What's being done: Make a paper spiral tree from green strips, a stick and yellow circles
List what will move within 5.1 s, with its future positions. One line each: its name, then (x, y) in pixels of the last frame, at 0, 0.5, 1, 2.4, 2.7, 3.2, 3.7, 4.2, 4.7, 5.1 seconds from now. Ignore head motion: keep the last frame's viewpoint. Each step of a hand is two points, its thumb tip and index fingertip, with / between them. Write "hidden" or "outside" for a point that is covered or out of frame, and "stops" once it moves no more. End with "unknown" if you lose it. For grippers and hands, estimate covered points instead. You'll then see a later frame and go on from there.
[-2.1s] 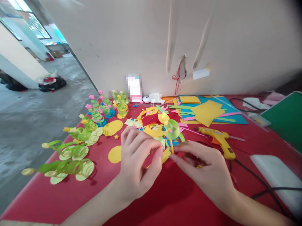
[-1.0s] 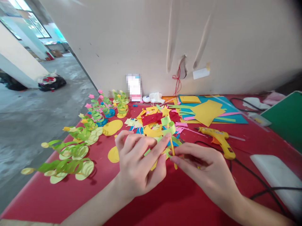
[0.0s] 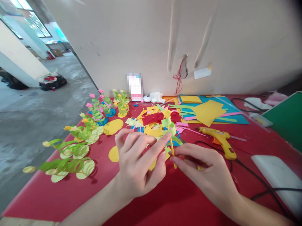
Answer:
green paper spiral on yellow star-topped stick: (170, 132) (165, 136) (161, 136) (161, 137) (161, 136) (167, 134) (189, 123) (195, 127) (192, 130) (198, 127)
left hand: (157, 152)/(173, 136) (156, 142)/(149, 144) (159, 139)/(147, 134) (161, 138)/(149, 131) (160, 139)/(149, 132) (160, 137)/(149, 134) (167, 146)/(175, 134) (175, 154)/(176, 155) (173, 154)/(179, 145) (180, 167)/(179, 165)
right hand: (174, 158)/(172, 159) (172, 159)/(170, 158) (171, 159)/(167, 158) (174, 161)/(170, 157) (174, 161)/(170, 156) (172, 158)/(170, 154) (184, 147)/(184, 144) (185, 147)/(180, 151) (179, 157)/(181, 158) (187, 146)/(188, 149)

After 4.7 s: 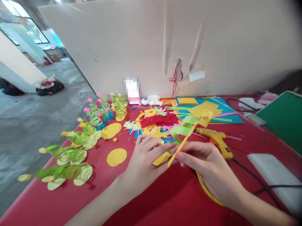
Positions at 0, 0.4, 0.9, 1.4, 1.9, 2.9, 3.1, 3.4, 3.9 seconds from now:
green paper spiral on yellow star-topped stick: (187, 132) (192, 129) (186, 132) (191, 130) (184, 131) (181, 135) (179, 132) (162, 126) (165, 128)
left hand: (170, 156)/(175, 147) (177, 168)/(175, 167) (158, 144)/(158, 144) (149, 135)/(149, 128) (173, 158)/(173, 157) (174, 156)/(174, 153) (171, 153)/(170, 150) (161, 142)/(160, 138) (165, 146)/(162, 144)
right hand: (175, 158)/(176, 160) (182, 147)/(183, 151) (178, 151)/(180, 159) (180, 145)/(182, 154) (176, 152)/(176, 157) (178, 146)/(176, 149) (180, 146)/(176, 145) (216, 142)/(217, 138) (219, 140)/(223, 140)

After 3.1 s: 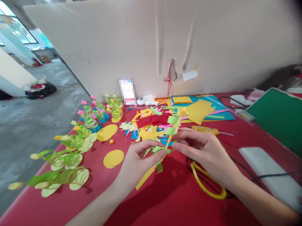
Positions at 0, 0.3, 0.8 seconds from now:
green paper spiral on yellow star-topped stick: (173, 131) (156, 126) (159, 128)
left hand: (165, 151)/(164, 148) (155, 141)/(154, 138) (159, 145)/(156, 143)
right hand: (173, 144)/(170, 144) (209, 138)/(210, 135) (213, 137)/(217, 136)

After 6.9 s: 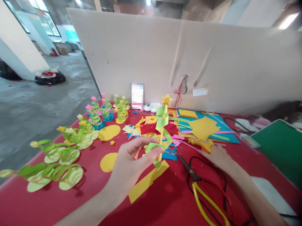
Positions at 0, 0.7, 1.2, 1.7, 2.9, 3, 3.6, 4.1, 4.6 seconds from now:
green paper spiral on yellow star-topped stick: (162, 129) (180, 146) (174, 141) (175, 141) (171, 143) (171, 143) (167, 144) (167, 144) (177, 137)
left hand: (160, 149)/(158, 145) (169, 166)/(166, 165) (174, 168)/(168, 168) (165, 156)/(158, 156) (164, 155)/(155, 160) (164, 154)/(155, 159) (168, 157)/(152, 158) (168, 157)/(153, 158) (153, 143)/(164, 139)
right hand: (199, 148)/(202, 145) (169, 170)/(164, 165) (169, 170)/(166, 171) (168, 172)/(166, 176) (164, 176)/(164, 181) (164, 176)/(164, 181) (164, 179)/(160, 181) (164, 181)/(158, 180) (172, 166)/(171, 176)

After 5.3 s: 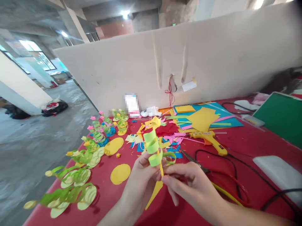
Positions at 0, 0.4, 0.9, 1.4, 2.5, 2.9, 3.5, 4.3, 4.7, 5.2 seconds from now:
green paper spiral on yellow star-topped stick: (155, 149) (151, 155) (153, 157) (159, 146) (156, 151) (155, 148) (152, 153) stops
left hand: (166, 160)/(163, 153) (169, 159)/(161, 158) (171, 161)/(163, 162) unknown
right hand: (162, 176)/(166, 192) (159, 185)/(160, 202) (160, 182)/(172, 204) (165, 174)/(169, 189) (167, 179)/(172, 192) (165, 177)/(170, 190) (164, 178)/(167, 190) (163, 173)/(166, 183) (165, 176)/(167, 184) (165, 177)/(167, 184)

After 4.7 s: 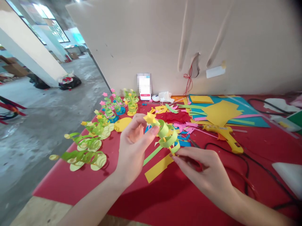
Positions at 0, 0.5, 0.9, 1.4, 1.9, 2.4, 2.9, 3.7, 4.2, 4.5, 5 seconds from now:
green paper spiral on yellow star-topped stick: (166, 134) (165, 135) (167, 134) (173, 124) (171, 128) (171, 129) (170, 130) (190, 110) (189, 110) (181, 121) (182, 118)
left hand: (157, 125)/(152, 125) (156, 125)/(153, 124) (156, 123)/(150, 117) (169, 135)/(164, 128) (175, 140)/(169, 140) stops
right hand: (176, 158)/(177, 166) (177, 159)/(177, 166) (178, 158)/(177, 164) (185, 153)/(182, 156) (184, 156)/(182, 159) (183, 156)/(181, 160) (182, 158)/(181, 163) (193, 135)/(190, 145) (188, 137)/(184, 144) (181, 145)/(178, 155) (197, 143)/(194, 145)

